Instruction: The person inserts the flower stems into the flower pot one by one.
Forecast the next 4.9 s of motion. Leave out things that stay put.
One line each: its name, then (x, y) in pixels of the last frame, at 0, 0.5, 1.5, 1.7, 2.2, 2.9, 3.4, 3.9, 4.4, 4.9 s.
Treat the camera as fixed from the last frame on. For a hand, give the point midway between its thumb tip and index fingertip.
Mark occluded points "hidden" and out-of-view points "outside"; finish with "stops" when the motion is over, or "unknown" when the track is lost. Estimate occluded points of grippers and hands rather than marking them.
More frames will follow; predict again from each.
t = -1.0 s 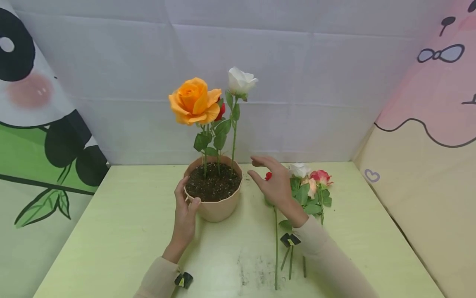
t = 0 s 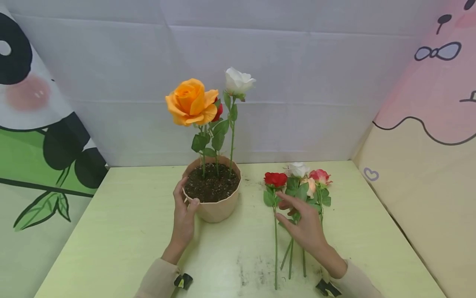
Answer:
large red rose: (274, 205) (274, 205) (269, 205) (268, 205) (268, 195) (280, 131) (236, 108) (204, 117) (196, 131) (188, 142)
right hand: (269, 204) (266, 220) (266, 228) (266, 228) (268, 223) (263, 175) (226, 159) (198, 157) (190, 165) (188, 174)

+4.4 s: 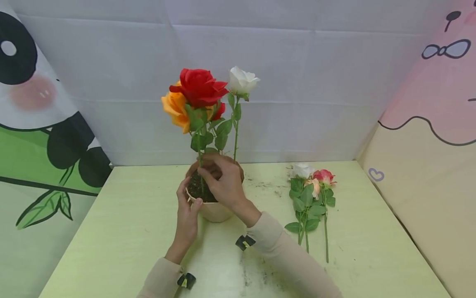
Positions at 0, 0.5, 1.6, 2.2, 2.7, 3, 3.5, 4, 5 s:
large red rose: (199, 131) (192, 142) stops
right hand: (193, 165) (192, 174) (193, 181) (190, 174) (213, 173) (239, 183) (284, 196) (315, 201) (319, 217)

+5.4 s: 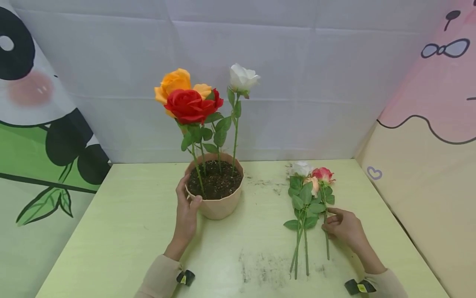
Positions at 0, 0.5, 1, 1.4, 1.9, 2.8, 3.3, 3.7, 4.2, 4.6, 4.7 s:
pink rose: (324, 197) (338, 185) (330, 163) (304, 154) (266, 136) (227, 111) (221, 122) (218, 129) (217, 135) (216, 141) (216, 142)
right hand: (318, 218) (328, 206) (318, 191) (292, 186) (255, 171) (217, 147) (212, 151) (209, 154) (208, 160) (207, 165) (207, 166)

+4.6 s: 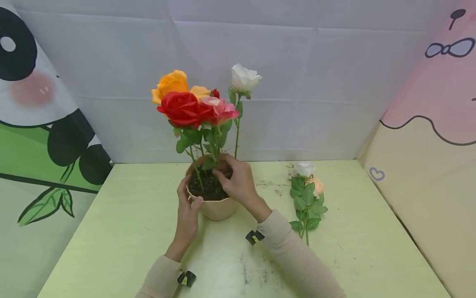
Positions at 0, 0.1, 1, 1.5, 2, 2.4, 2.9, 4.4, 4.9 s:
right hand: (208, 166) (208, 167) (209, 171) (208, 167) (224, 168) (257, 168) (287, 174) (296, 220) (292, 224)

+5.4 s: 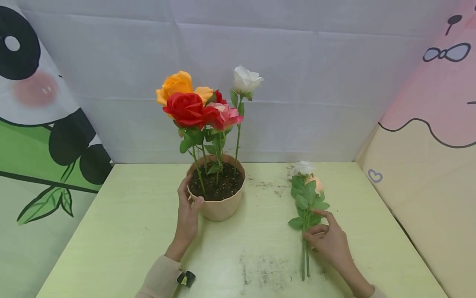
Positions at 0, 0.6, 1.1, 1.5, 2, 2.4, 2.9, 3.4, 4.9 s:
peach rose: (312, 203) (309, 199) (312, 182) (310, 166) (296, 140) (272, 117) (245, 123) (239, 130) (240, 137)
right hand: (300, 222) (306, 221) (301, 210) (293, 197) (274, 174) (253, 156) (232, 151) (226, 157) (228, 166)

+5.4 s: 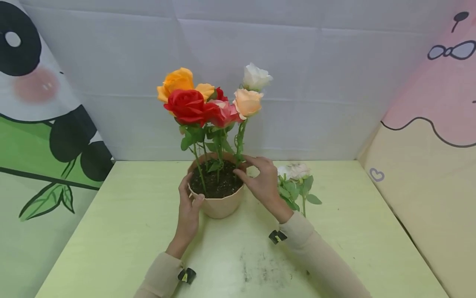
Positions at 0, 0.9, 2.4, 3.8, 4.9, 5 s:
white rose: (290, 197) (290, 197) (290, 197) (298, 164) (238, 91) (231, 97)
right hand: (231, 163) (279, 169) (296, 222) (292, 199) (227, 154) (221, 155)

